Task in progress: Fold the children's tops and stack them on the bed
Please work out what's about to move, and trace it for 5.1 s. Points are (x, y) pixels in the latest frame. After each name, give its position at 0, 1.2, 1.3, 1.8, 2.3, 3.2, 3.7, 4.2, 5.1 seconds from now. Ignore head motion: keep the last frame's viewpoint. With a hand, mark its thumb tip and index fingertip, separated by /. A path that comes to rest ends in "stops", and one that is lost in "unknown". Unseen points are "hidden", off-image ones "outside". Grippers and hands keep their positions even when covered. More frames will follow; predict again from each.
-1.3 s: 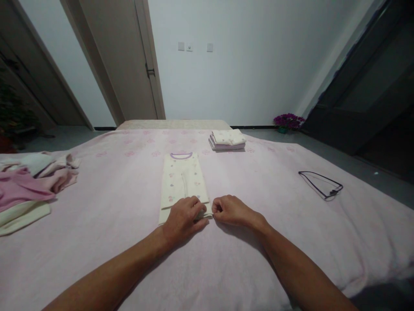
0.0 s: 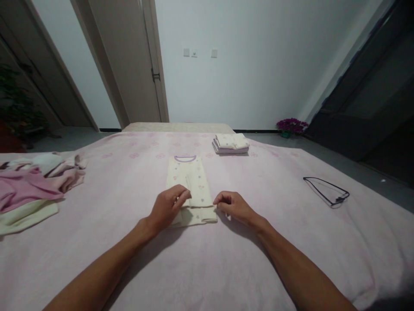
left hand: (188, 194)/(188, 203) (175, 193)/(176, 197) (173, 187)/(176, 185) (178, 171)/(177, 162) (182, 169)/(177, 160) (179, 208)/(187, 191) (164, 197)/(171, 197) (167, 197)/(169, 200) (171, 195)/(175, 193)
right hand: (220, 208)/(215, 207) (200, 184)/(195, 177) (195, 181)/(192, 171) (194, 169)/(195, 163) (193, 165)/(198, 158) (194, 195)/(189, 185) (211, 186)/(202, 186) (209, 188)/(201, 189) (205, 191)/(198, 186)

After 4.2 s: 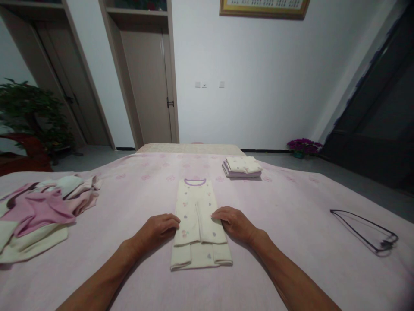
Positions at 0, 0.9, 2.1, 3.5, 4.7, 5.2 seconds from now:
cream patterned top with purple collar: (198, 220) (199, 219) (197, 208) (197, 215) (196, 206) (196, 207)
left hand: (176, 229)/(178, 232) (180, 227)/(185, 224) (177, 212)/(175, 199) (177, 232)/(185, 218) (179, 203)/(175, 194) (180, 206)/(175, 208)
right hand: (221, 220)/(212, 220) (217, 224)/(209, 217) (223, 213)/(221, 199) (222, 228)/(212, 213) (214, 201)/(216, 192) (215, 206)/(218, 206)

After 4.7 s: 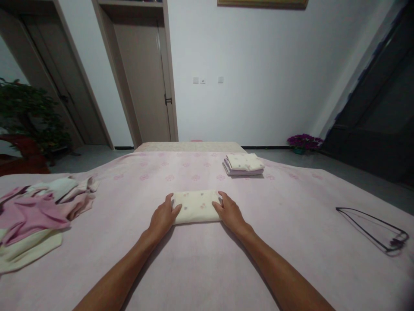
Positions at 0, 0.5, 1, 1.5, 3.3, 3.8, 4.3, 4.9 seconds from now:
cream patterned top with purple collar: (197, 206) (197, 208) (199, 217) (201, 216) (237, 153) (249, 156) stops
left hand: (179, 204)/(174, 195) (180, 207)/(175, 210) (176, 214)/(180, 211) (183, 213)/(188, 205) (170, 199)/(170, 194) (172, 201)/(172, 194) (174, 202)/(174, 195) (175, 204)/(177, 200)
right hand: (215, 201)/(217, 192) (216, 206)/(220, 206) (223, 211)/(217, 209) (222, 207)/(214, 199) (242, 150)/(241, 146) (248, 153)/(246, 152) (244, 158)/(238, 156) (237, 161)/(236, 159)

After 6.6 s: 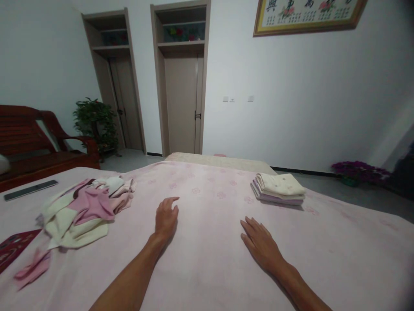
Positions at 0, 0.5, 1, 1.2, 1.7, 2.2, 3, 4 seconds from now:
pink top with cream sleeves: (84, 212) (74, 212) (87, 204) (127, 206) (182, 241) stops
left hand: (174, 207)/(178, 199) (111, 198)/(102, 193) (122, 180)/(123, 176) (166, 186)/(167, 179) (196, 229)/(198, 220) (194, 231)/(196, 222) (193, 227)/(194, 231) (194, 230)/(194, 234)

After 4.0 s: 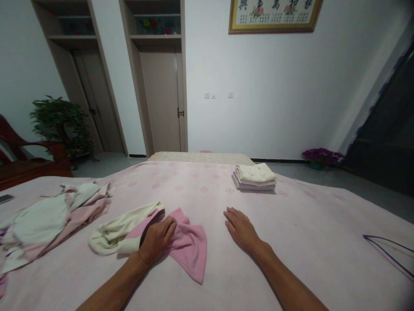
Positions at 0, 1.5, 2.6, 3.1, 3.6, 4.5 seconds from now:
pink top with cream sleeves: (165, 239) (185, 239) (194, 224) (195, 224) (199, 224) (207, 239)
left hand: (174, 225)/(175, 229) (177, 230)/(179, 222) (159, 208)/(160, 211) (184, 227)/(185, 231) unknown
right hand: (228, 222)/(225, 214) (225, 225)/(219, 214) (245, 218)/(239, 213) (215, 236)/(215, 236) (207, 234)/(202, 238) (235, 200)/(229, 199)

